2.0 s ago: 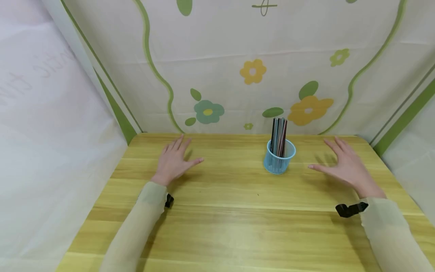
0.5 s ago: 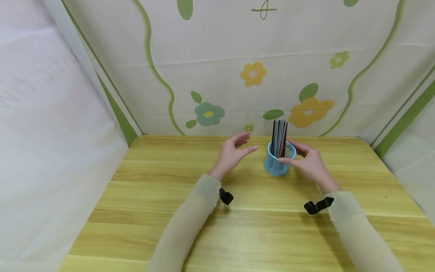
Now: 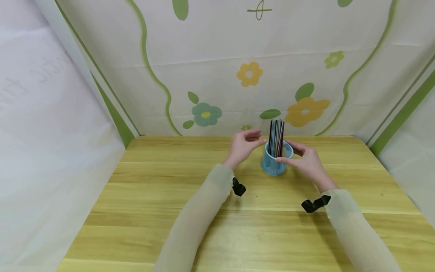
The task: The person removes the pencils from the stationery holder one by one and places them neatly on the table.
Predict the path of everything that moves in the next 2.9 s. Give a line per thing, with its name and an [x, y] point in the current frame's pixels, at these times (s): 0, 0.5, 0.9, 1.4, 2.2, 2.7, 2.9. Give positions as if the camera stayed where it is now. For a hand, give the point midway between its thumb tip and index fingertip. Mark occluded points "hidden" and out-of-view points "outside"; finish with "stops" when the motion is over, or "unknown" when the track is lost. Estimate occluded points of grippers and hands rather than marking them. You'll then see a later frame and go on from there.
black pencil: hidden hidden [270, 141] [271, 141] [268, 134] [260, 119] [254, 118]
left hand: [266, 135] [270, 138] [272, 140] [274, 140] [271, 128] [262, 113] [255, 111]

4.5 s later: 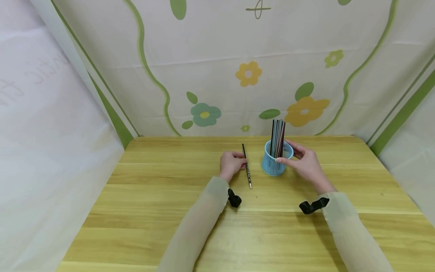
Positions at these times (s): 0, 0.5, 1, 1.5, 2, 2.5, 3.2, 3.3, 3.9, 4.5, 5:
left hand: [247, 158] [247, 160] [247, 158] [246, 141] [255, 133] [265, 131] [274, 138] stops

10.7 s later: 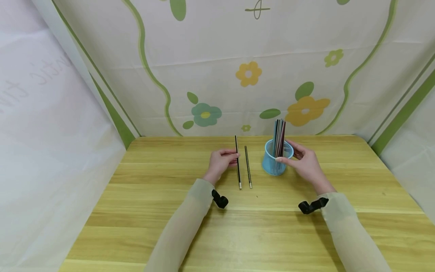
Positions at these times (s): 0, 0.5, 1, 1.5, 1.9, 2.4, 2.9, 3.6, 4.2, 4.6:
black pencil: [238, 162] [240, 163] [239, 164] [240, 166] [243, 168] [241, 167] [241, 167] [240, 151] stops
left hand: [239, 154] [241, 155] [240, 157] [240, 157] [240, 158] [241, 159] [240, 160] [238, 155] [245, 143] [260, 137]

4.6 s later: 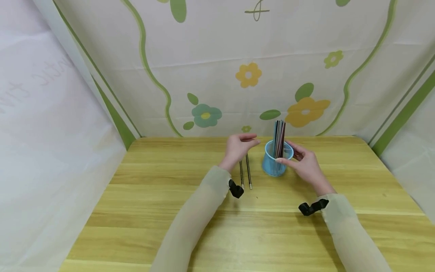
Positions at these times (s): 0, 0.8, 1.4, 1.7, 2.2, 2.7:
left hand: [260, 138] [276, 136] [277, 141] [276, 140] [277, 140] [273, 133]

